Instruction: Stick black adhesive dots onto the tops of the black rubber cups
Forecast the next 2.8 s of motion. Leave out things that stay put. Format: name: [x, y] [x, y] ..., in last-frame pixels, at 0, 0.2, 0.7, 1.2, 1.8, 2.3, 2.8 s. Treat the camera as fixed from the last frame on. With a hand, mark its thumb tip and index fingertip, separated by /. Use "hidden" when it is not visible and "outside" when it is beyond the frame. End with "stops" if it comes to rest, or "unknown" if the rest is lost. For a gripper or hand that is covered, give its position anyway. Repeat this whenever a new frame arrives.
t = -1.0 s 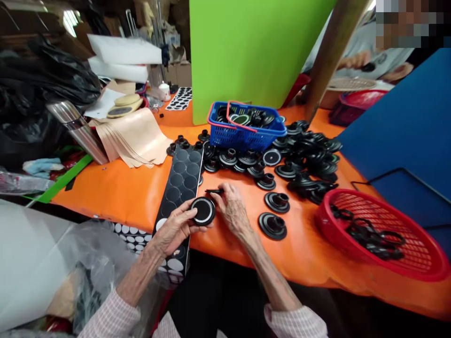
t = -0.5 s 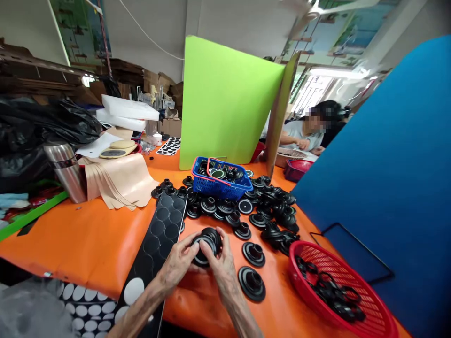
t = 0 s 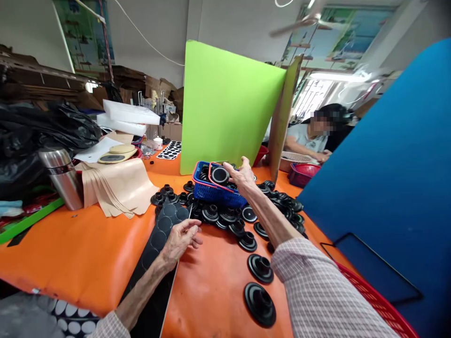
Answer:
long black adhesive dot sheet: [156, 258] [155, 276] [153, 260] [143, 281] [122, 233] [102, 276] [98, 257]
black rubber cup: hidden hidden hidden hidden hidden [172, 239] [181, 251]
left hand: [200, 226]/[201, 225] [170, 243]/[168, 232] [150, 250]/[146, 250] [132, 301]/[131, 307] [80, 307]/[86, 311] [125, 220]/[121, 215] [126, 232]/[129, 220]
right hand: [226, 161]/[236, 154] [237, 193]/[237, 193] [156, 311]/[165, 290] [143, 323]/[153, 295] [143, 221]/[148, 210] [173, 235]/[167, 225] [188, 277]/[182, 250]

